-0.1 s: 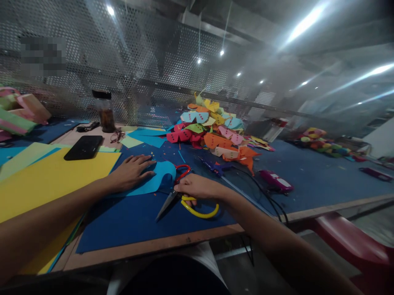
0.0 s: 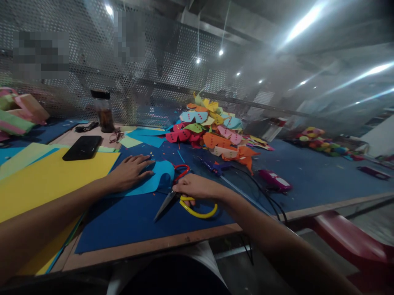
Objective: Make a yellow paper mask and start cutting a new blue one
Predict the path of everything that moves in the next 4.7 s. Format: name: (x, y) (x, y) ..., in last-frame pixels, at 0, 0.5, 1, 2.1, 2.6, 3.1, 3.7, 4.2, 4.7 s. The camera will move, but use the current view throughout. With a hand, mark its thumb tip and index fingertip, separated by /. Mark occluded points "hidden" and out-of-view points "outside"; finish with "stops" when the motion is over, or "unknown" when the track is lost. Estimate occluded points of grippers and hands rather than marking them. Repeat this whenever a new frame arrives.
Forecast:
scissors with yellow and red handles: (178, 197) (176, 197) (174, 197) (169, 198) (168, 199) (168, 198) (162, 198) (162, 198) (157, 197)
curled blue paper sheet: (153, 178) (152, 179) (151, 178) (148, 179) (147, 179) (146, 178) stops
right hand: (173, 189)/(185, 199) (170, 189)/(182, 201) (168, 190)/(180, 200) (164, 190)/(177, 200) (162, 191)/(174, 200) (162, 191)/(176, 202) (157, 191)/(170, 202) (157, 191)/(168, 203) (152, 190)/(165, 203)

